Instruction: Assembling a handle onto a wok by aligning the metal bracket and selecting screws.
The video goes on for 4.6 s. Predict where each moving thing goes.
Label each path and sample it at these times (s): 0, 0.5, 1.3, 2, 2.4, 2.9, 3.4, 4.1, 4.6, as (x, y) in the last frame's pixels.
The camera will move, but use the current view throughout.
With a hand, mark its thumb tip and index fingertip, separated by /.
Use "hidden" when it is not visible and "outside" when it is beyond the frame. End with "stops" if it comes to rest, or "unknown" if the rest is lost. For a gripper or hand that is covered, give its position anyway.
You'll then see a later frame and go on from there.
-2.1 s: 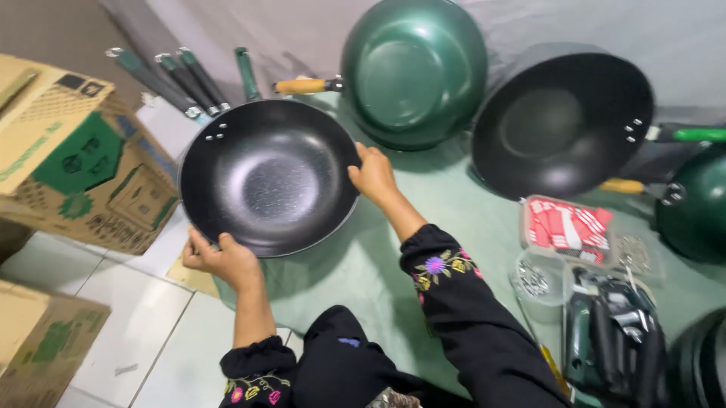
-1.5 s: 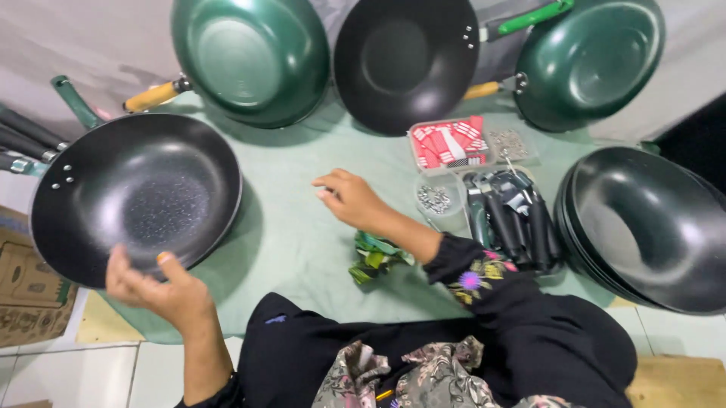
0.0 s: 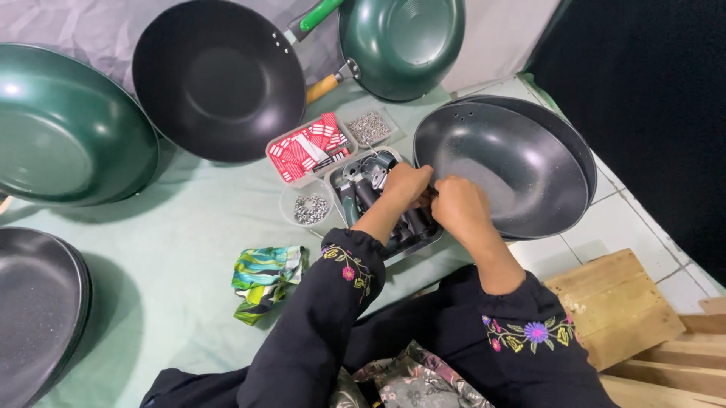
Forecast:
handleless green wok with black interior: (501, 170) (565, 180) (406, 139) (266, 180) stops
left hand: (430, 172)/(415, 178) (493, 183)/(474, 175) (312, 173)/(302, 176) (247, 244)/(251, 249) (262, 236)/(275, 258) (343, 251)/(350, 256) (383, 244)/(387, 240) (393, 253)/(400, 231) (391, 253)/(397, 227)
right hand: (441, 197)/(441, 198) (527, 219)/(485, 232) (439, 230)/(434, 248) (338, 162)/(344, 177) (332, 166)/(338, 156) (369, 148)/(367, 131) (420, 177)/(420, 172) (416, 209)/(414, 203) (415, 204)/(416, 204)

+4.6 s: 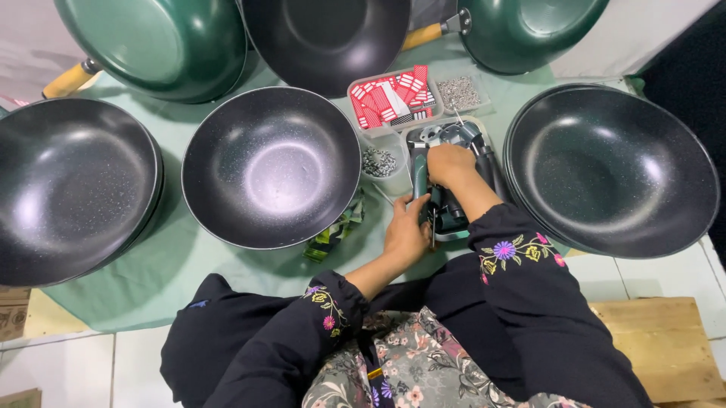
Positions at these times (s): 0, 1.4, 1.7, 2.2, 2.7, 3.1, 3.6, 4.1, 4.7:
metal handle bracket: hidden hidden hidden (438, 121) (320, 176) (321, 189) (333, 184) (323, 197) (331, 180)
left hand: (424, 227)/(427, 198) (419, 226)/(423, 197) (422, 228)/(423, 198) (377, 226)/(378, 193) (314, 187)/(318, 175) (310, 183)/(316, 178) (312, 195)/(317, 190) (300, 181)/(319, 179) (323, 186)/(324, 190)
right hand: (438, 172)/(439, 171) (435, 181)/(433, 181) (440, 164)/(441, 166) (438, 125)/(440, 126) (319, 185)/(323, 178) (315, 200)/(314, 174) (331, 191)/(323, 174) (334, 191)/(327, 182) (330, 191)/(329, 195)

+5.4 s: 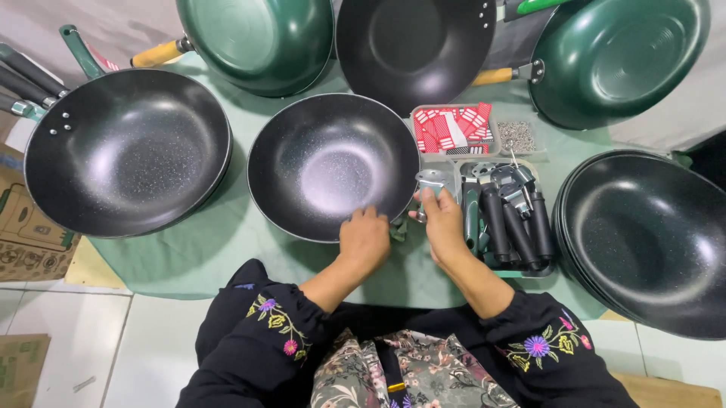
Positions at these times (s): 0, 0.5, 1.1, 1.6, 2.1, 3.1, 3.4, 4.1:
handleless green wok with black interior: (334, 168) (310, 141) (303, 139) (322, 161) (333, 169) (332, 163) stops
metal handle bracket: (429, 185) (391, 203) (406, 185) (422, 168) (424, 163) (369, 204) (363, 208) (361, 210)
left hand: (381, 226)/(379, 224) (358, 177)/(367, 183) (295, 175)/(310, 170) (294, 204)/(307, 193) (353, 217)/(352, 210) (349, 206)/(354, 211) (354, 213)/(355, 218) (349, 210)/(350, 209)
right hand: (427, 187)/(420, 193) (387, 205)/(380, 208) (403, 188)/(396, 193) (416, 175)/(404, 180) (418, 169)/(407, 174) (377, 213)/(371, 217) (370, 221)/(362, 220) (370, 240)/(369, 227)

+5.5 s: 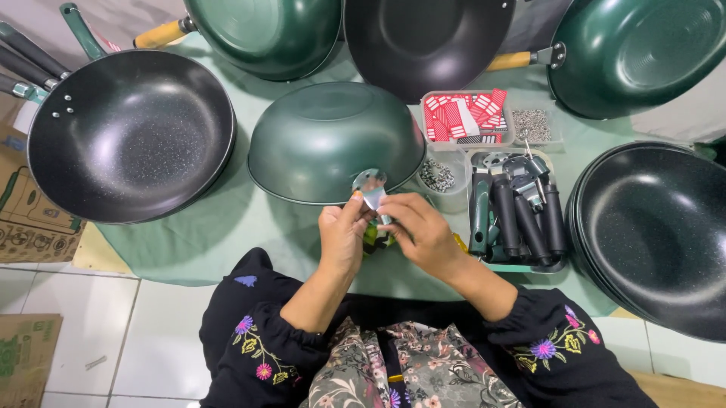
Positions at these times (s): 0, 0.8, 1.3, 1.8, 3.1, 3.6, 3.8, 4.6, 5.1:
metal handle bracket: (372, 190) (369, 195) (391, 173) (371, 192) (370, 195) (369, 193) (372, 192) (368, 196) (374, 190)
right hand: (381, 221)/(379, 209) (380, 223)/(377, 212) (395, 203)/(397, 191) (380, 222)/(378, 211) (379, 226)/(375, 214) (379, 224)/(375, 213) (379, 223)/(377, 211) (375, 228)/(373, 216) (379, 222)/(378, 209)

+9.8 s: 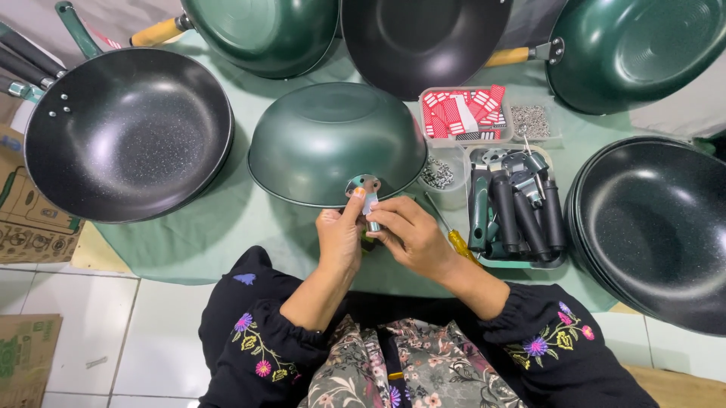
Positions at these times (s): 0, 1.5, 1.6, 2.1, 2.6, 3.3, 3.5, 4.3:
right hand: (370, 227)/(368, 216) (374, 226)/(372, 212) (373, 225)/(371, 211) (372, 228)/(371, 213) (373, 227)/(370, 214) (373, 227)/(370, 214) (372, 228)/(369, 215) (470, 137)/(466, 132)

